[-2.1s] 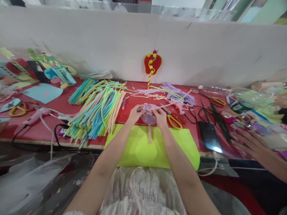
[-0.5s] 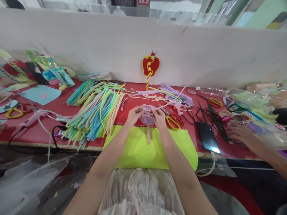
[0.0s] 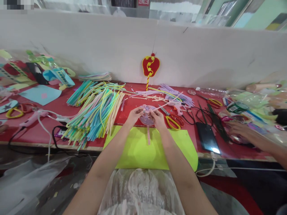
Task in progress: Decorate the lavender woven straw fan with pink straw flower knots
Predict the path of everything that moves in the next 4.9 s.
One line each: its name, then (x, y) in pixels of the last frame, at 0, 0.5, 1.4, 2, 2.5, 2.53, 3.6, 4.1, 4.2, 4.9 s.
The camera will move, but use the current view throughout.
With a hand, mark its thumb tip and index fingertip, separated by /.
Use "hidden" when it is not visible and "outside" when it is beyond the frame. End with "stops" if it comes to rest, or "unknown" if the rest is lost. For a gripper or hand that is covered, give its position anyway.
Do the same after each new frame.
pink pipe-cleaner straw: (164, 106) (164, 104) (165, 103) (167, 102) (167, 102) (167, 102) (167, 103) (166, 102) (166, 102) (152, 97)
left hand: (145, 112)/(145, 110) (146, 111)/(144, 112) (144, 110)/(144, 112) (144, 110)/(146, 110) (144, 110)/(145, 112) (144, 110)/(145, 111) (143, 109)/(142, 112) (144, 109)/(142, 112) (145, 109)/(142, 113) (149, 115)/(147, 117)

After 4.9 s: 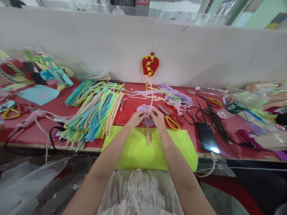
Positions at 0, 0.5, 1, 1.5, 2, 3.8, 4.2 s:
pink pipe-cleaner straw: (152, 97) (155, 95) (164, 96) (166, 100) (167, 102) (163, 96) (162, 96)

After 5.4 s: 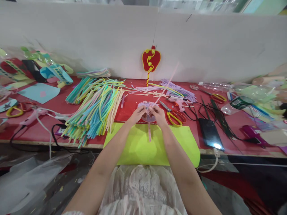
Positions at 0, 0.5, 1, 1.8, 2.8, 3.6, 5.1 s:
pink pipe-cleaner straw: (164, 91) (159, 95) (157, 93) (160, 89) (162, 90) (160, 92) (167, 90)

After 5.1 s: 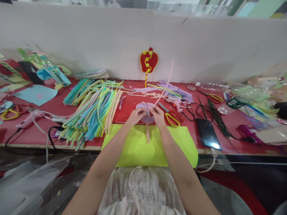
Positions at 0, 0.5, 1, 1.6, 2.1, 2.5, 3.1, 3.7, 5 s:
pink pipe-cleaner straw: (164, 91) (158, 97) (166, 96) (174, 113) (166, 99) (171, 99) (172, 108) (133, 99) (132, 100)
left hand: (148, 113)/(147, 113) (147, 112)/(146, 113) (147, 111)/(145, 113) (142, 108)/(141, 111) (145, 109)/(143, 112) (145, 109)/(144, 108) (144, 111)/(144, 109) (145, 110)/(142, 111) (146, 110)/(143, 111)

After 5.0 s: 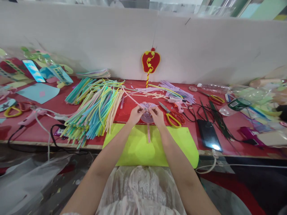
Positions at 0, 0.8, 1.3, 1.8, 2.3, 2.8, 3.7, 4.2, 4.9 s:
pink pipe-cleaner straw: (134, 100) (133, 97) (130, 102) (130, 104) (130, 106) (129, 107) (132, 103) (133, 96) (163, 112)
left hand: (147, 109)/(144, 111) (143, 108)/(142, 105) (146, 111)/(148, 110) (146, 110)/(147, 110) (146, 112)/(147, 112) (146, 112)/(146, 112) (142, 109)/(144, 109) (145, 110)/(145, 113) (142, 112)/(150, 109)

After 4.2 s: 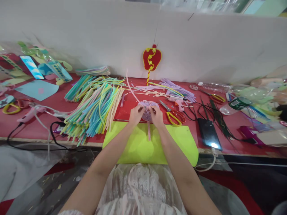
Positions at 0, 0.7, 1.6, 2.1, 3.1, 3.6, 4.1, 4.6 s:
pink pipe-cleaner straw: (133, 94) (163, 110) (168, 108) (166, 125) (136, 128) (136, 128) (135, 127) (133, 127)
left hand: (145, 108)/(145, 111) (143, 110)/(150, 107) (144, 108)/(148, 106) (146, 106)/(146, 108) (149, 110)/(149, 105) stops

